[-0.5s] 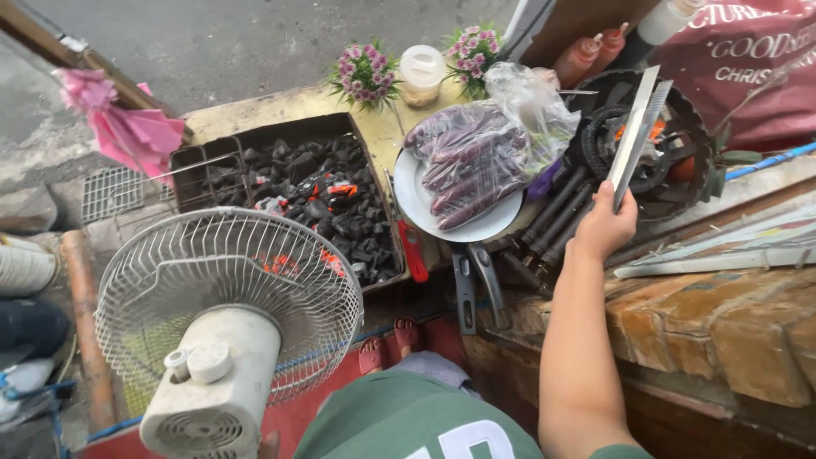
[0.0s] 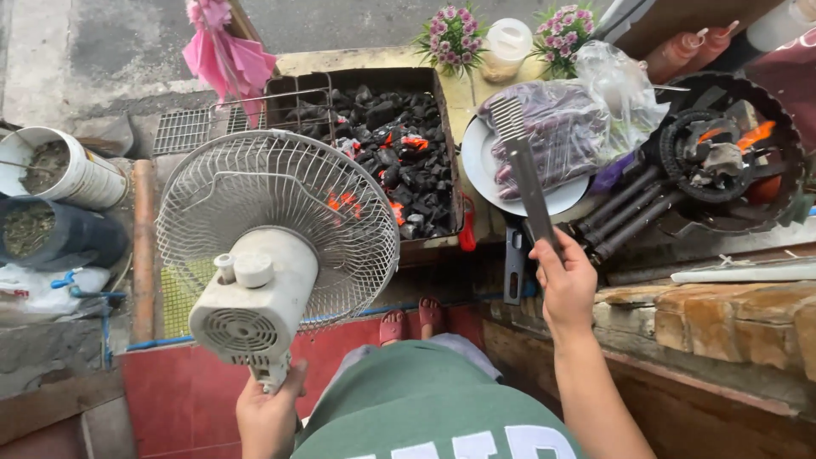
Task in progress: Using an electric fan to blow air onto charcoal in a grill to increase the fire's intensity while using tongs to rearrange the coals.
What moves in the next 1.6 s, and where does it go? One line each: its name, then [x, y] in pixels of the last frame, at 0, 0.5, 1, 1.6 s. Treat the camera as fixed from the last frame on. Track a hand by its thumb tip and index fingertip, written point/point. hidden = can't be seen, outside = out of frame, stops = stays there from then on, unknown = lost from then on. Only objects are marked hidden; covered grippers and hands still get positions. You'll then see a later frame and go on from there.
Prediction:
white electric fan: [272, 261] [267, 289] [269, 320] [274, 327]
metal tongs: [527, 179] [460, 243] [461, 233] [468, 213]
left hand: [301, 364]/[295, 379] [292, 392]/[282, 417] [318, 415]/[315, 434] [325, 421]/[320, 439]
right hand: [543, 242]/[547, 227] [495, 284]/[501, 264] [498, 262]/[500, 238] [505, 246]/[507, 226]

